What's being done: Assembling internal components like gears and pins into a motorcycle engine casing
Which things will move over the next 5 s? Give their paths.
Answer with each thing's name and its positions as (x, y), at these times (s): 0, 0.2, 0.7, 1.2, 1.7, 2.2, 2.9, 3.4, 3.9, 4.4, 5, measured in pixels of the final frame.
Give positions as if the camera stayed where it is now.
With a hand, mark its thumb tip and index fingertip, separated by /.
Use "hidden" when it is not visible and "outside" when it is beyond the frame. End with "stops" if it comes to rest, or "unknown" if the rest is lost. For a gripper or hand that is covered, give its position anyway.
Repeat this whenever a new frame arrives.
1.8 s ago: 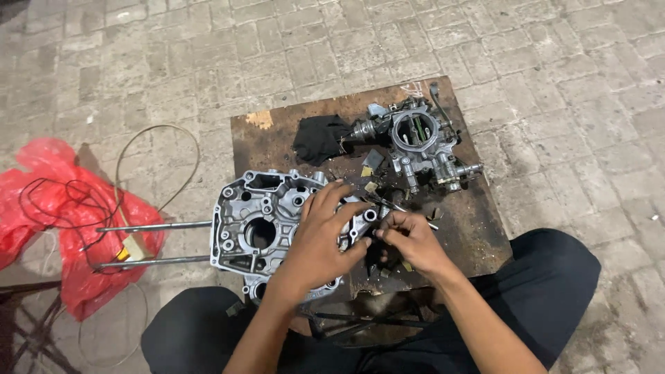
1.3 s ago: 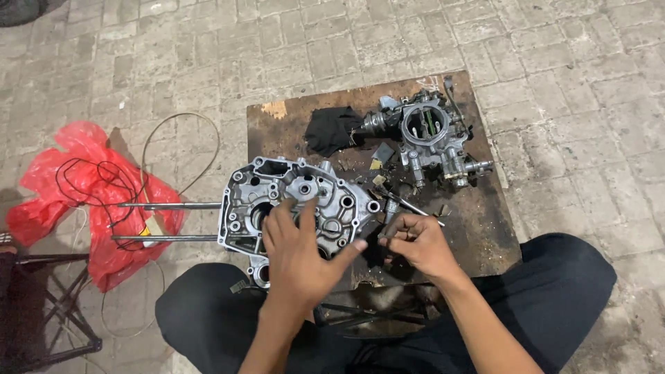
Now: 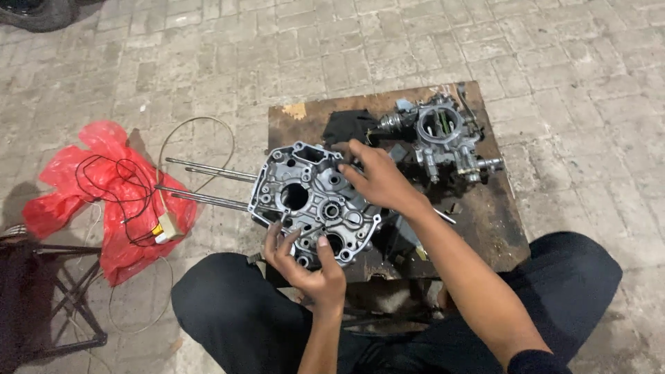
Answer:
silver engine crankcase half with long studs: (317, 208) (314, 209) (306, 225) (302, 224) (334, 202) (339, 204) (345, 194) (341, 198) stops
small folded piece of grey sandpaper: (344, 158) (351, 160) (360, 179) (351, 176) (403, 172) (403, 176) (422, 166) (409, 195) (407, 207) (404, 201) (404, 198)
left hand: (317, 237)/(301, 233) (300, 243)/(291, 235) (273, 230)/(242, 205) (265, 228)/(238, 204) (296, 197)/(278, 162) (303, 194)/(285, 164) (386, 209)/(400, 164) (403, 236)/(390, 167) (402, 237)/(389, 169) (401, 234)/(391, 166) (403, 232)/(394, 163)
right hand: (338, 167)/(334, 152) (340, 171)/(333, 157) (351, 184)/(348, 178) (338, 178)/(348, 186) (389, 173)/(396, 184) (390, 176)/(394, 186) (413, 164)/(425, 172) (408, 201)/(407, 198) (402, 215)/(404, 206) (394, 212)/(395, 201) (401, 206)/(397, 201)

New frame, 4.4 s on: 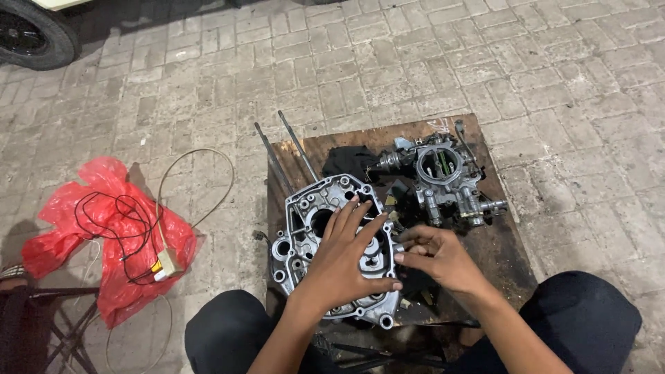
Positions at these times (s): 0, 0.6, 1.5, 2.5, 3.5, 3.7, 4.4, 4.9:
right hand: (394, 259)/(394, 246) (401, 256)/(397, 249) (399, 251)/(397, 245) (400, 252)/(397, 248) (394, 246)/(398, 251) (398, 253)/(398, 247) (398, 246)/(397, 248) (402, 250)/(396, 242)

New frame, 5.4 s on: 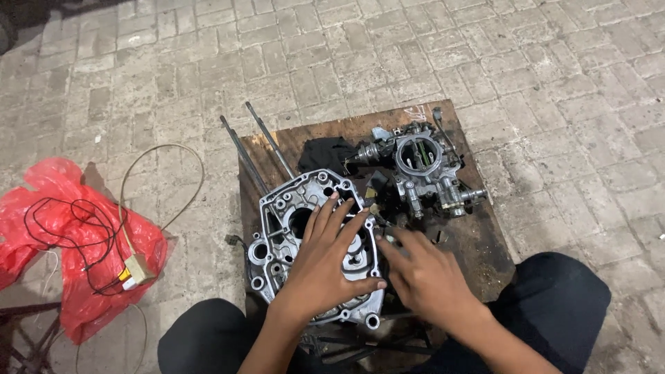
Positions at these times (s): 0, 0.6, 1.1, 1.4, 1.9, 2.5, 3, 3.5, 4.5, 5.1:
small folded piece of grey sandpaper: (381, 237) (378, 237) (379, 235) (378, 233) (380, 237) (388, 249) (389, 251) (385, 256) (387, 282) (383, 281)
left hand: (385, 285)/(369, 207) (384, 283)/(370, 206) (384, 283)/(370, 206) (382, 284)/(368, 206) (387, 285)/(368, 207) (387, 282)/(368, 205) (387, 281)/(370, 205) (385, 286)/(367, 210) (352, 284)/(343, 245) (347, 287)/(338, 245)
right hand: (392, 271)/(381, 236) (388, 286)/(380, 233) (397, 270)/(381, 233) (390, 270)/(382, 234) (387, 258)/(381, 239) (388, 259)/(384, 252) (385, 254)/(387, 264) (383, 256)/(387, 275) (383, 288)/(386, 296) (371, 286)/(379, 287)

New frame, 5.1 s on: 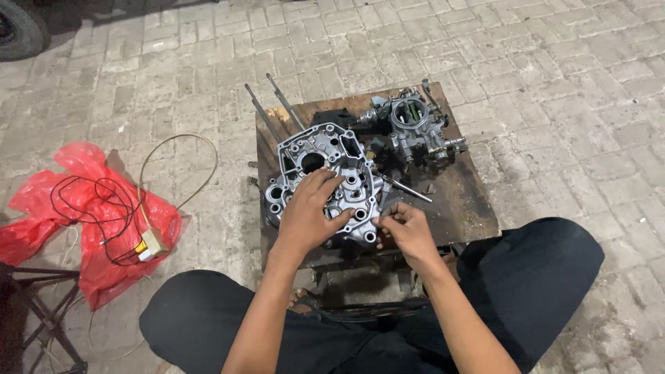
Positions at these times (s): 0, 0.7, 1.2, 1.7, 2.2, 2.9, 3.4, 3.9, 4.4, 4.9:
left hand: (350, 215)/(343, 180) (350, 214)/(342, 182) (343, 202)/(347, 185) (344, 215)/(349, 195) (343, 214)/(347, 188) (343, 213)/(348, 193) (342, 212)/(348, 196) (343, 211)/(349, 196) (342, 210)/(349, 196) (346, 213)/(355, 200)

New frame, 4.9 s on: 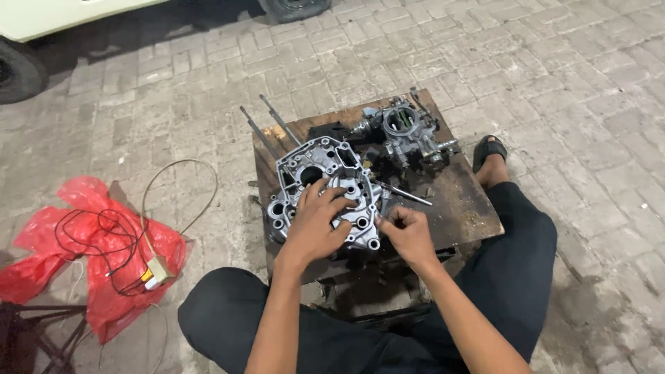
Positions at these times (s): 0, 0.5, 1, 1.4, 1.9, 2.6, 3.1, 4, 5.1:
small folded piece of grey sandpaper: (381, 216) (383, 225) (386, 220) (385, 226) (384, 225) (386, 245) (385, 231) (381, 226) (379, 234)
left hand: (346, 222)/(354, 208) (341, 152)/(348, 142) (351, 184)/(353, 181) (356, 193)/(353, 188) (356, 189)/(354, 182) (352, 190)/(352, 183) (347, 190)/(355, 177) (359, 199)/(355, 197) (360, 202)/(355, 198)
right hand: (376, 220)/(388, 231) (375, 228)/(395, 233) (385, 223)/(398, 229) (375, 232)/(397, 234) (380, 226)/(397, 239) (380, 250)/(396, 262) (380, 232)/(400, 245) (376, 230)/(384, 244) (373, 240)/(402, 240)

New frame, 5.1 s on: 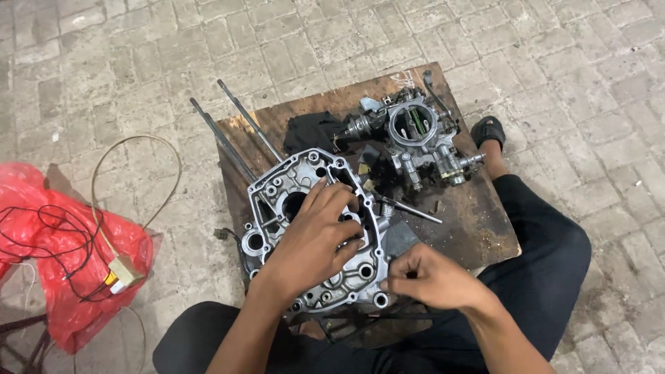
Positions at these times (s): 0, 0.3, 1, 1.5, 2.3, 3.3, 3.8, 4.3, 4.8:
right hand: (379, 286)/(416, 292) (393, 283)/(407, 299) (386, 286)/(406, 303) (388, 280)/(399, 296) (389, 284)/(397, 301) (373, 287)/(385, 247) (366, 293)/(369, 249) (367, 287)/(369, 238) (369, 287)/(378, 250)

